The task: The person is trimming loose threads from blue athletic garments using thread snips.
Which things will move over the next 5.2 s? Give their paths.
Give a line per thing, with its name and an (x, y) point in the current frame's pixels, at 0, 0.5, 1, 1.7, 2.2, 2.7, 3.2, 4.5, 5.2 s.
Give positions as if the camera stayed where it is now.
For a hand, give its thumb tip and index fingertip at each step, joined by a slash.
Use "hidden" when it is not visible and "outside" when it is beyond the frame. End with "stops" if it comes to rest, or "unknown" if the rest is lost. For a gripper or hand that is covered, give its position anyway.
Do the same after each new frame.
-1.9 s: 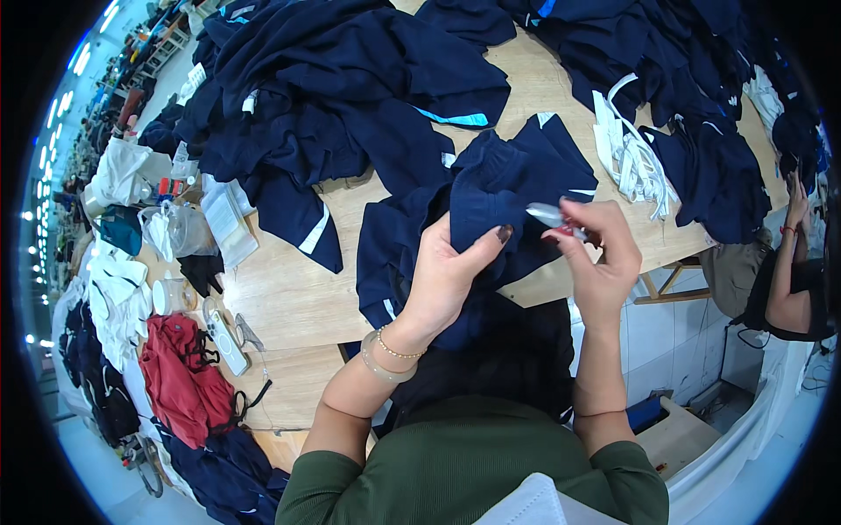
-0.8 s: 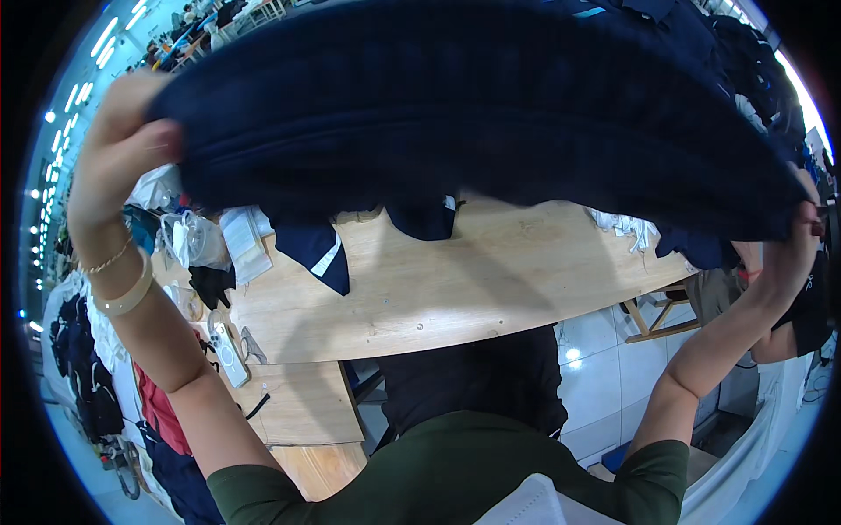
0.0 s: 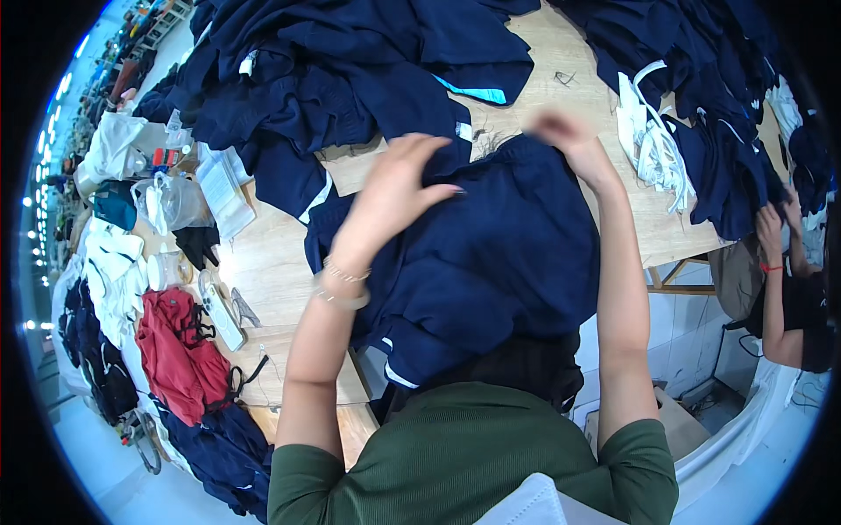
navy blue athletic shorts: (473, 256) (492, 265) (483, 270) (481, 278) (481, 290) (480, 290) (481, 285) (475, 281) (474, 283)
red-handled thread snips: (557, 127) (505, 131) (604, 179) (564, 208) (561, 214) (555, 210) (560, 192) (563, 205) (581, 196)
left hand: (446, 187)/(441, 147) (514, 215)/(522, 199) (513, 210)/(517, 197) (516, 217)/(521, 206) (517, 215)/(518, 198) (519, 217)/(521, 198) (527, 208)/(528, 192) (509, 221)/(515, 205) (513, 228)/(519, 196)
right hand: (537, 130)/(537, 133) (491, 141)/(488, 142) (591, 185)/(598, 165) (547, 218)/(565, 198) (544, 223)/(568, 204) (535, 219)/(559, 201) (549, 203)/(567, 180) (553, 220)/(569, 190) (569, 211)/(583, 186)

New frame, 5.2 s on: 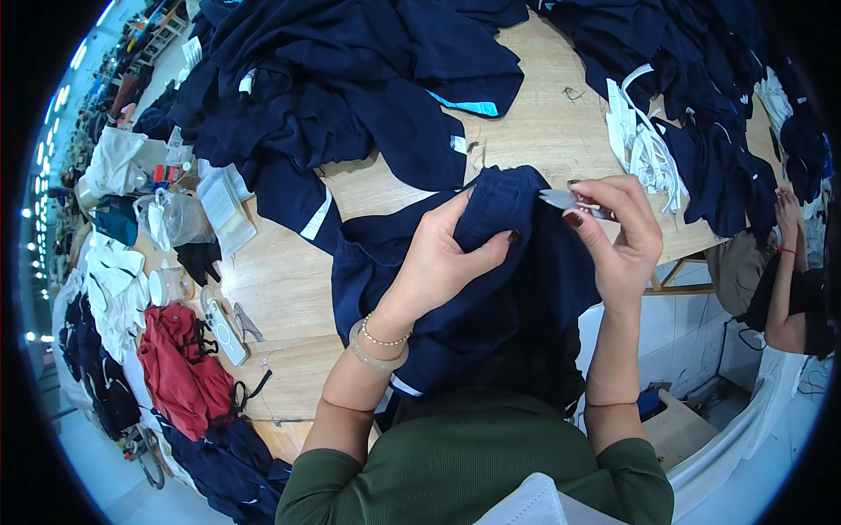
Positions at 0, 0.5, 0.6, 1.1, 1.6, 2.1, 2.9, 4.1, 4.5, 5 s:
red-handled thread snips: (573, 202) (548, 221) (542, 219) (539, 220) (540, 220) (527, 217) (513, 205) (520, 230) (541, 186) (514, 218)
left hand: (509, 237)/(513, 206) (508, 244)/(513, 220) (509, 245)/(513, 222) (509, 257)/(516, 228) (502, 264)/(512, 239) (503, 260)/(516, 240) (477, 242)/(478, 214) (464, 198)/(475, 193) (468, 199)/(466, 175) (460, 193)/(450, 173)
right hand: (562, 217)/(574, 192) (541, 235)/(552, 204) (537, 233)/(548, 199) (536, 234)/(545, 200) (534, 237)/(541, 202) (522, 233)/(529, 198) (514, 221)/(515, 186) (498, 215)/(484, 198) (510, 182)/(511, 180) (498, 208)/(485, 187)

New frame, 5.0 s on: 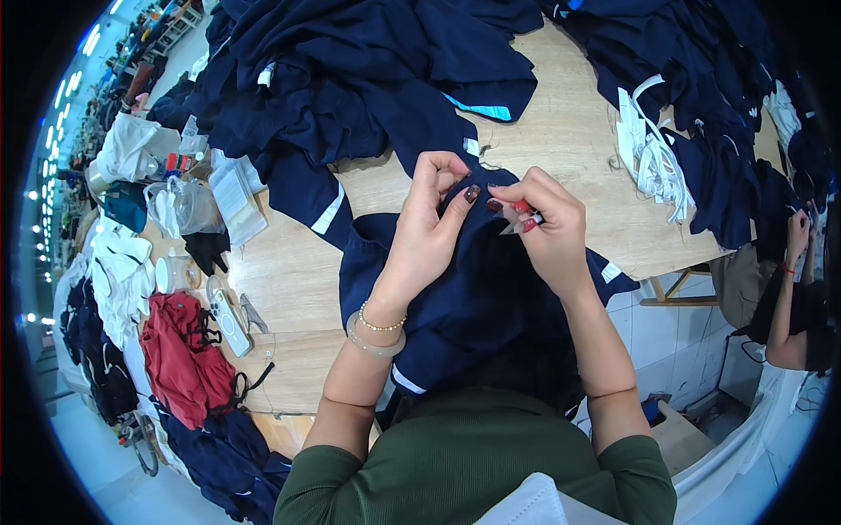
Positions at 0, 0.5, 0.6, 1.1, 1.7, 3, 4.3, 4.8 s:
navy blue athletic shorts: (473, 282) (473, 286) (473, 287) (473, 289) (472, 292) (489, 290) (477, 288) (474, 291)
red-handled thread snips: (524, 220) (509, 202) (501, 204) (522, 204) (512, 201) (538, 236) (604, 227) (554, 238)
left hand: (472, 194)/(463, 174) (486, 215)/(481, 199) (474, 214)/(471, 195) (469, 220)/(469, 211) (468, 204)/(469, 198) (502, 236)/(496, 193) (487, 222)/(481, 198) (493, 223)/(482, 191)
right hand: (508, 211)/(497, 190) (499, 207)/(506, 199) (492, 209)/(501, 201) (505, 211)/(517, 194) (518, 209)/(531, 196) (530, 231)/(517, 209) (581, 216)/(593, 182) (517, 242)/(517, 199)

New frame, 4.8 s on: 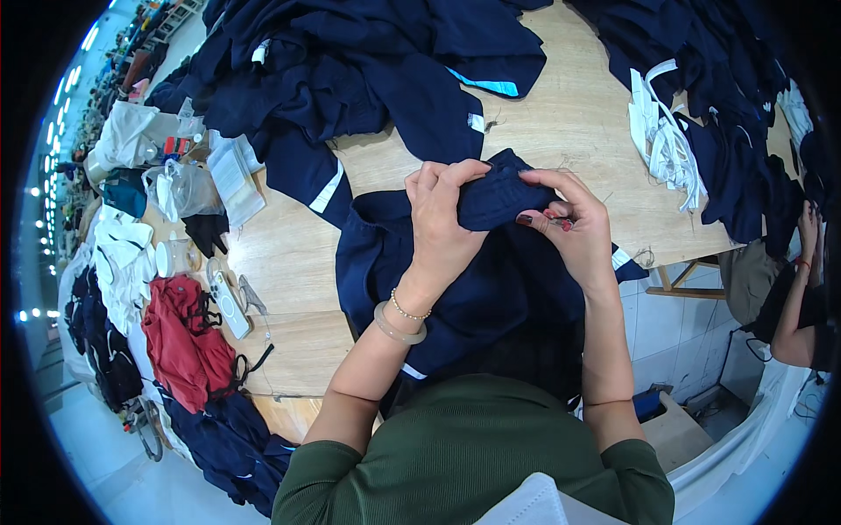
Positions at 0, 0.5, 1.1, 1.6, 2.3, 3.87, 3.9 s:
red-handled thread snips: (561, 219) (602, 195) (562, 177) (551, 180) (588, 179) (610, 127) (595, 144)
left hand: (497, 202)/(485, 167) (492, 198)/(479, 160) (506, 236)/(488, 156) (502, 229)/(483, 152) (494, 245)/(490, 149) (503, 215)/(495, 177) (503, 215)/(495, 175)
right hand: (522, 222)/(523, 177) (582, 179)/(571, 146) (522, 167)/(506, 170) (518, 172)/(503, 176) (564, 160)/(563, 169) (582, 134)/(575, 106) (565, 149)/(557, 119)

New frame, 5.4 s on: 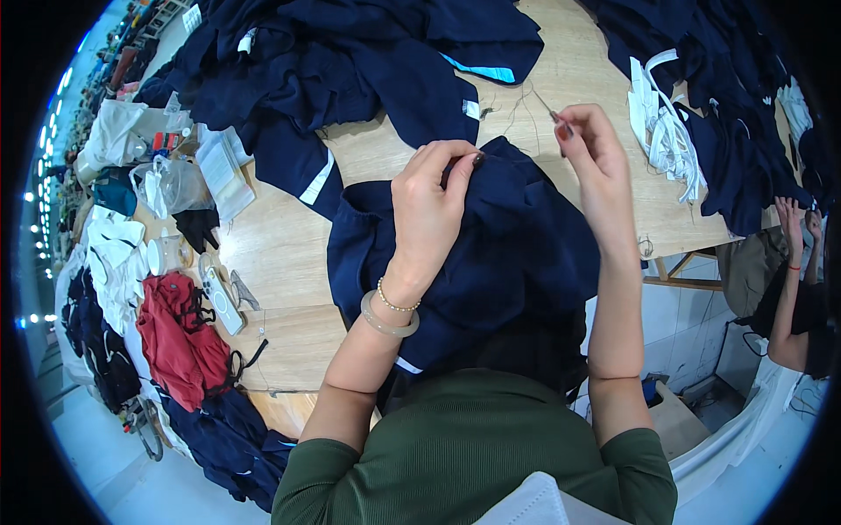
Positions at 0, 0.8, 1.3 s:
red-handled thread snips: (559, 121) (530, 164) (530, 164)
right hand: (557, 130)/(556, 125) (533, 172)/(546, 162) (531, 173)/(545, 163)

